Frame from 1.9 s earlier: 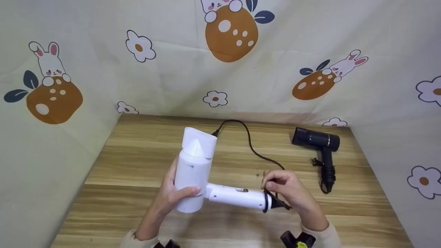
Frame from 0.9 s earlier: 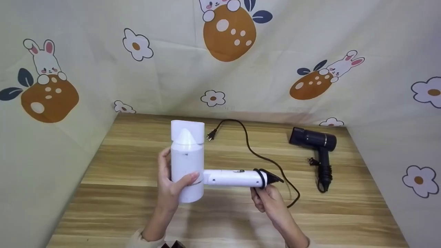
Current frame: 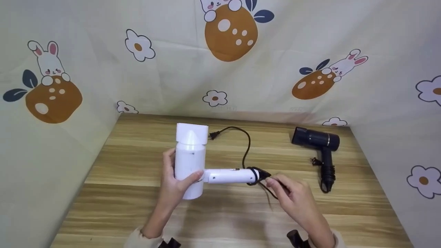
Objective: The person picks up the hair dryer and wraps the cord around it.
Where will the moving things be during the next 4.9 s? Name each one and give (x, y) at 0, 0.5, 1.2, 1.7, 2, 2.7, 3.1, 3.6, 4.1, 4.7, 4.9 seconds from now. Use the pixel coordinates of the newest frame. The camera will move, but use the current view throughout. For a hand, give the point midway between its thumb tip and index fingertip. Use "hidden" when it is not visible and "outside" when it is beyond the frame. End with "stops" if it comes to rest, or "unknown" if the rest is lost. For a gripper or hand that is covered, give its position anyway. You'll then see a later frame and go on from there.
white hair dryer with black cord: (194, 166) (201, 175) (194, 169) (188, 158) (193, 158) (207, 170) (208, 175) (206, 176) (201, 169) (201, 166) (201, 165)
left hand: (189, 162) (196, 171) (186, 165) (182, 156) (188, 156) (203, 166) (203, 170) (200, 172) (194, 166) (196, 162) (196, 162)
right hand: (265, 186) (262, 174) unknown

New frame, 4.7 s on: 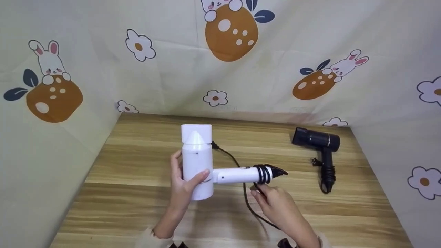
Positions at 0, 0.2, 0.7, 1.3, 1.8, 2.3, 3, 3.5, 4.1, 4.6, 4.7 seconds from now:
white hair dryer with black cord: (201, 166) (201, 165) (202, 167) (207, 175) (205, 175) (200, 169) (196, 164) (197, 163) (203, 168) (203, 172) (205, 174)
left hand: (195, 162) (196, 162) (199, 165) (202, 171) (198, 171) (194, 165) (192, 161) (193, 160) (199, 164) (198, 168) (200, 170)
right hand: (249, 194) (251, 195) (259, 181) (257, 184) (254, 180) (249, 185) (243, 185) (252, 182) (252, 177) (255, 172) (257, 171)

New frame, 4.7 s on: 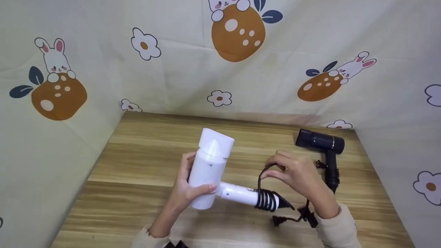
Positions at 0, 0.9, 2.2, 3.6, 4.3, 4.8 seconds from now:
white hair dryer with black cord: (209, 175) (198, 166) (207, 169) (204, 176) (196, 161) (204, 166)
left hand: (204, 171) (191, 164) (204, 164) (198, 171) (190, 158) (199, 162)
right hand: (262, 173) (252, 181) (251, 190) (254, 181) (247, 201) (248, 199)

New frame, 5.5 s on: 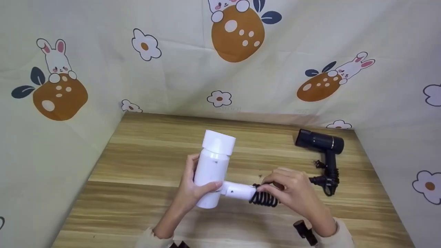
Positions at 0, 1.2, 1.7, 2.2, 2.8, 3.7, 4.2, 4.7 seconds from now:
white hair dryer with black cord: (213, 175) (210, 182) (204, 173) (206, 170) (218, 179) (220, 188) (226, 193) (260, 155)
left hand: (211, 171) (205, 177) (199, 168) (201, 165) (217, 174) (217, 181) (223, 190) (214, 173)
right hand: (258, 190) (252, 189) (241, 201) (246, 209) (255, 201) (247, 193) (245, 200) (269, 171)

